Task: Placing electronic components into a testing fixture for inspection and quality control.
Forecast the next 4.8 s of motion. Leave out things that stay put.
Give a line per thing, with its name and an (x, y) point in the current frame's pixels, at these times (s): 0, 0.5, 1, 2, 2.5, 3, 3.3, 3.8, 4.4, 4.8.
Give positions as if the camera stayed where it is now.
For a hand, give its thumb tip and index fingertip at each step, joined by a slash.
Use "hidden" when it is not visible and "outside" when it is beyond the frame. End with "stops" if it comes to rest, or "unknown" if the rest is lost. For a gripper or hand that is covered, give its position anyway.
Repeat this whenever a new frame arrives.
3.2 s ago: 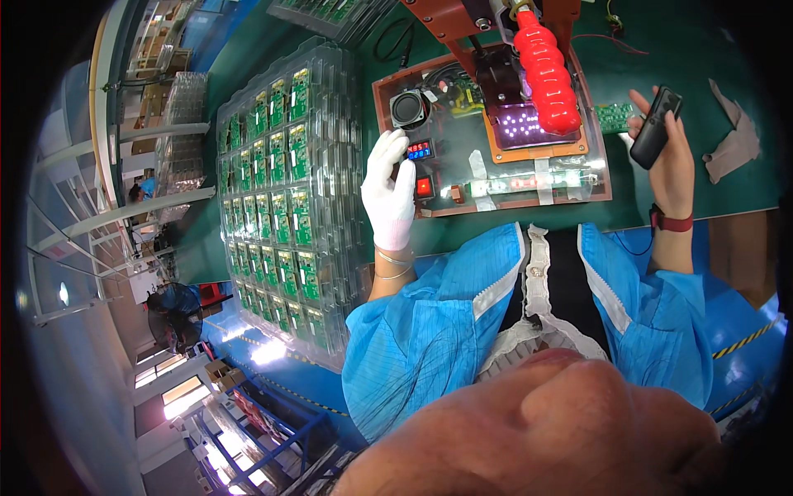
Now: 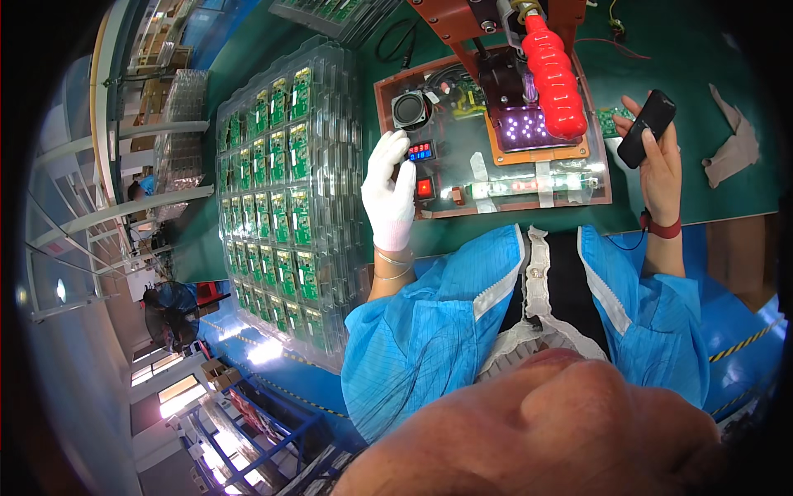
black remote control: hidden hidden (653, 131) (575, 224) (566, 216) (580, 220) (586, 218) (587, 214) (573, 200) (574, 199)

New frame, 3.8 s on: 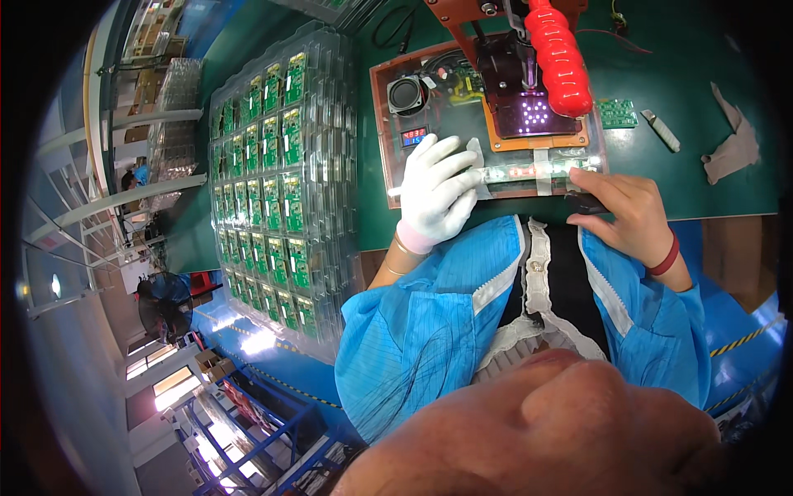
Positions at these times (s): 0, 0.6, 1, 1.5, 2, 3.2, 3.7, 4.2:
black remote control: (585, 203) (571, 190) (572, 188) (573, 188) (573, 187) hidden (575, 186) (585, 185)
right hand: (574, 215)/(575, 176) (564, 207)/(570, 166) stops

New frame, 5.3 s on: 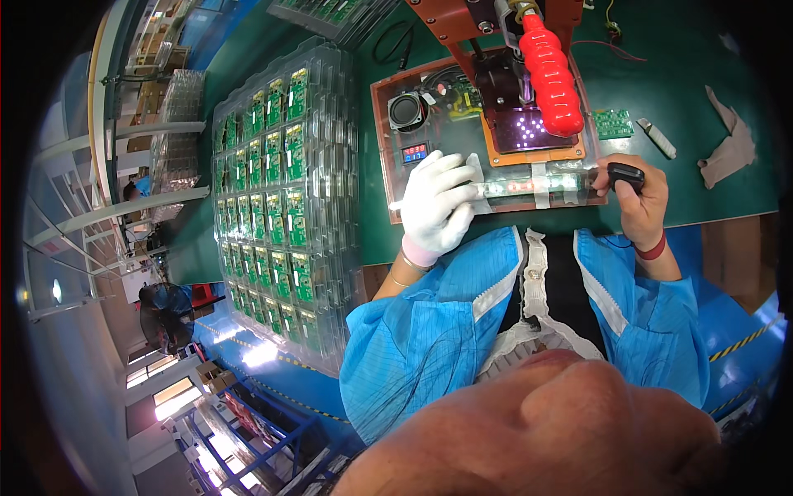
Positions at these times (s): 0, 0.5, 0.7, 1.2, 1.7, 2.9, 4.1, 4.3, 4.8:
black remote control: (626, 177) (628, 170) (629, 171) (623, 156) (632, 158) (633, 172) (612, 191) (612, 196) (684, 154)
right hand: (611, 182)/(596, 154) (618, 175)/(600, 156) (617, 175)/(600, 155) (615, 162)/(604, 135) (622, 165)/(614, 130) (615, 182)/(610, 145) (598, 202)/(594, 169) (601, 211)/(593, 179) (646, 141)/(660, 103)

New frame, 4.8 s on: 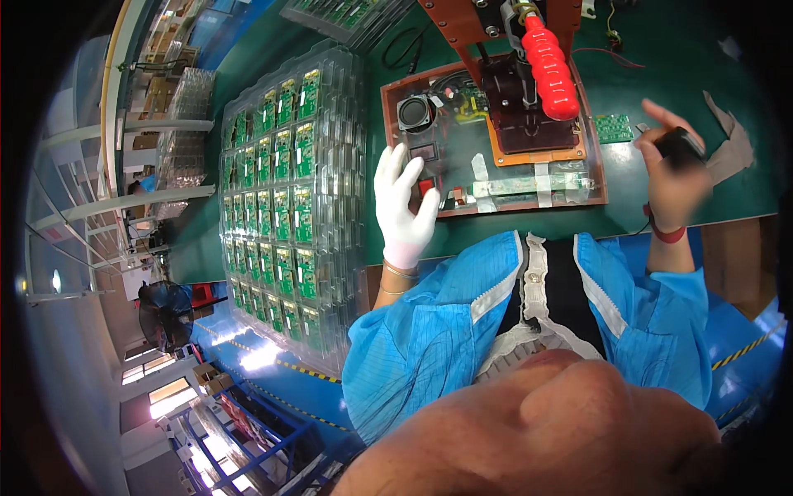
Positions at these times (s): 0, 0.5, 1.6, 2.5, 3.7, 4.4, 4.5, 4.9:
red ribbed clamp lever: (549, 69) outside outside hidden hidden hidden hidden hidden
green circuit board: hidden hidden hidden hidden (485, 132) (546, 137) (541, 139) (527, 134)
left hand: (430, 191)/(421, 157) (433, 184)/(423, 154) (447, 181)/(469, 168) (244, 121)/(245, 119) (469, 157)/(482, 139) (527, 175)/(529, 143) (515, 178)/(516, 149) (461, 178)/(464, 154)
right hand: (641, 140)/(654, 103) (525, 28)/outside unknown

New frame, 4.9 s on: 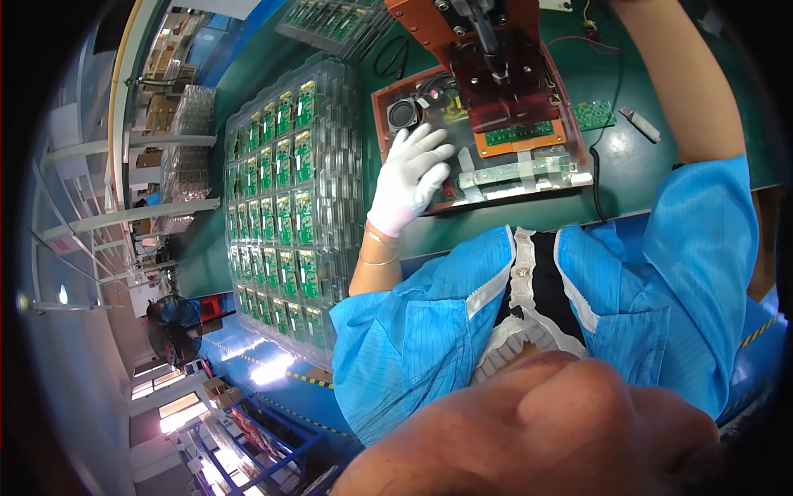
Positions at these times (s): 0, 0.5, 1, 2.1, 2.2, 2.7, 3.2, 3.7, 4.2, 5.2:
black remote control: hidden (638, 140) (599, 158) (601, 137) (602, 138) (601, 138) (600, 140) (600, 138) (599, 138) (599, 180)
left hand: (451, 173)/(453, 151) (411, 180)/(407, 146) (407, 169)/(404, 137) (411, 172)/(409, 146) stops

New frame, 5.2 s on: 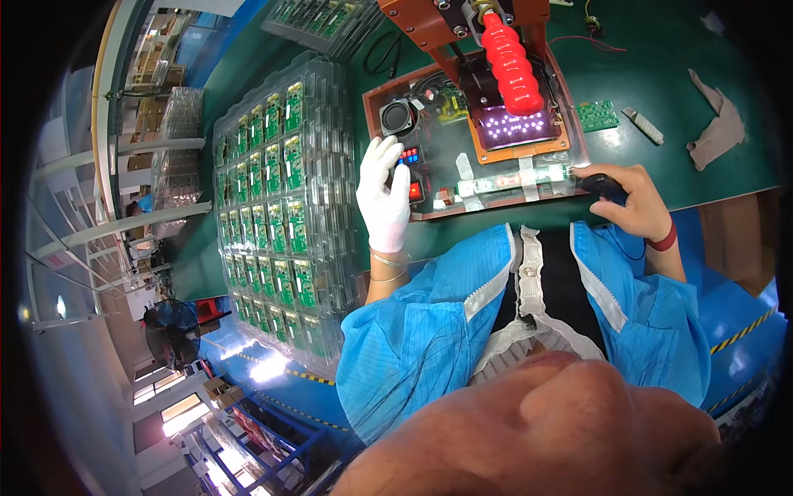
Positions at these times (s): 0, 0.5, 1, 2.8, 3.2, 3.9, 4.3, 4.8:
black remote control: (602, 186) (630, 123) (621, 131) hidden (618, 128) (623, 135) (566, 223) (549, 215)
right hand: (597, 206)/(580, 171) (636, 120)/(624, 89) (620, 134)/(611, 104) unknown

